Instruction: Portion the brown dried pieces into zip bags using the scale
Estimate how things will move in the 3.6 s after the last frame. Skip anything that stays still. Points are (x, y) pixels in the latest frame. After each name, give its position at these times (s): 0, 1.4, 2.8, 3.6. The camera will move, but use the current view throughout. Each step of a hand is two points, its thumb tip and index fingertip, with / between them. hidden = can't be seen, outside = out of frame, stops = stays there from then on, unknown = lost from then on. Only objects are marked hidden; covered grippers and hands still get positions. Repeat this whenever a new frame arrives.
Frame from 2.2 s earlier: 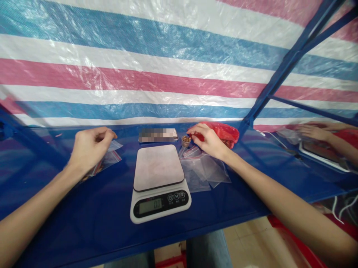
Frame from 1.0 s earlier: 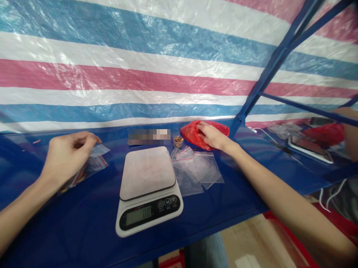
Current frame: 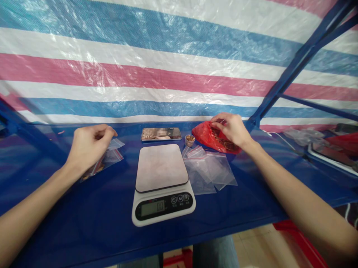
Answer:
right hand: (212, 123)/(210, 124) (191, 130)/(185, 130) (188, 126)/(190, 128) (194, 131)/(194, 135)

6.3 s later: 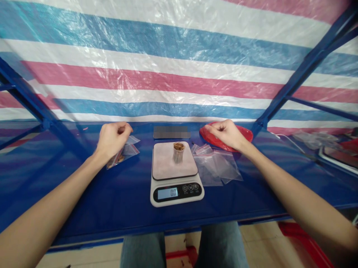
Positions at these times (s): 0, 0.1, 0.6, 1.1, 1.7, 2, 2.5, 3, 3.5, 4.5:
small clear plastic cup: (178, 153) (178, 153) (178, 153) (178, 153) (178, 153) (178, 153) (178, 153) (179, 150) (176, 145) (165, 140)
clear zip bag: hidden hidden (204, 159) (203, 149) (184, 116) (172, 124) (154, 136) (150, 138) (151, 140) (157, 144)
left hand: (128, 127)/(131, 133) (128, 128)/(132, 133) (129, 128)/(132, 133) (134, 128)/(135, 135) (168, 137)/(172, 120) (165, 137)/(179, 126) (155, 134)/(159, 132) (154, 135)/(156, 135) (154, 135)/(158, 134) (159, 141)/(163, 137)
right hand: (206, 124)/(223, 134) (204, 134)/(220, 140) (196, 164)/(202, 160) (201, 139)/(206, 142) (198, 121)/(195, 125) (162, 154)/(158, 146) (185, 136)/(179, 138) (178, 161)/(176, 147) (174, 150)/(172, 140) (166, 144)/(164, 135)

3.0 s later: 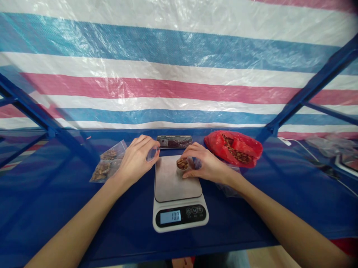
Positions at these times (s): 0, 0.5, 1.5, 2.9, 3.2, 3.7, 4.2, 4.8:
small clear plastic cup: (182, 167) (179, 162) (168, 159) (170, 163) (193, 144) (207, 132) (205, 146) hidden
clear zip bag: (152, 153) (154, 154) (160, 160) (160, 165) (157, 158) (150, 156) (150, 160) (177, 159)
left hand: (157, 150)/(159, 149) (157, 149)/(161, 148) (162, 157)/(166, 152) (169, 164)/(172, 159) (169, 155)/(168, 155) (159, 140)/(160, 137) (159, 139)/(160, 154) (183, 146)/(174, 142)
right hand: (181, 179)/(180, 163) (177, 169)/(175, 158) (169, 164)/(167, 155) (179, 172)/(169, 158) (201, 141)/(199, 136) (211, 128)/(211, 133) (203, 148)/(207, 152) (183, 145)/(188, 152)

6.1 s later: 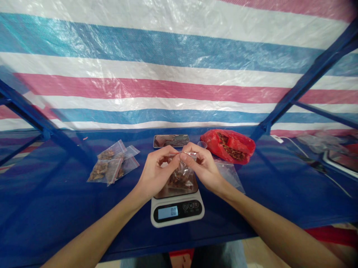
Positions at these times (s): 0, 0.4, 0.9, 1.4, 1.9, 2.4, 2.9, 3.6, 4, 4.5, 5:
clear zip bag: (182, 171) (180, 167) (178, 163) (120, 146) (128, 150) stops
left hand: (185, 156)/(182, 162) (177, 149)/(179, 153) (181, 152)/(178, 155) (131, 131)/(127, 128) (125, 139)/(125, 136) (126, 141)/(132, 142) (125, 142)/(131, 142) (126, 142)/(133, 143) (125, 141)/(132, 141) (126, 141)/(133, 143) (116, 137)/(123, 136)
right hand: (180, 156)/(185, 162) (185, 148)/(185, 153) (185, 151)/(183, 157) (223, 136)/(221, 139) (219, 144)/(212, 141) (219, 143)/(211, 142) (222, 143)/(216, 140) (223, 147)/(213, 136) (222, 146)/(213, 142) (221, 141)/(214, 143) (225, 143)/(217, 144)

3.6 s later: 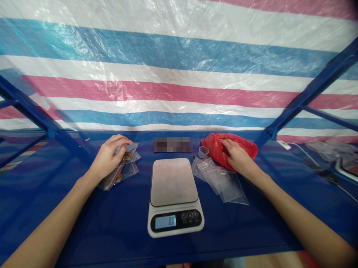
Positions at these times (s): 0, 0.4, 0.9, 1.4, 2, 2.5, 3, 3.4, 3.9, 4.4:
left hand: (126, 145)/(133, 145) (125, 144)/(132, 144) (126, 144)/(134, 146) (116, 140)/(124, 139) (124, 142)/(131, 142) (127, 145)/(134, 145) (130, 146)/(137, 146) (128, 146)/(134, 145) (129, 145)/(134, 146) (132, 146)/(138, 147)
right hand: (226, 152)/(216, 141) (225, 151)/(215, 146) (223, 146)/(216, 148) (228, 148)/(219, 149) (232, 140)/(227, 140) (209, 148)/(207, 150) (206, 143)/(201, 134) (237, 157)/(236, 157) (231, 155)/(224, 159) (222, 139)/(222, 136)

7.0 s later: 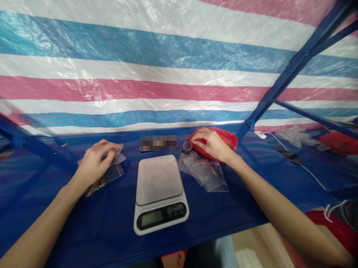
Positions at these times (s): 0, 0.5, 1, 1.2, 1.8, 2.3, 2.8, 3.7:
right hand: (192, 141)/(190, 144) (191, 144)/(191, 144) (180, 149)/(179, 151) (180, 152)/(179, 153) (182, 149)/(180, 150) (207, 128)/(203, 129) (221, 149)/(217, 142) (220, 142)/(211, 145)

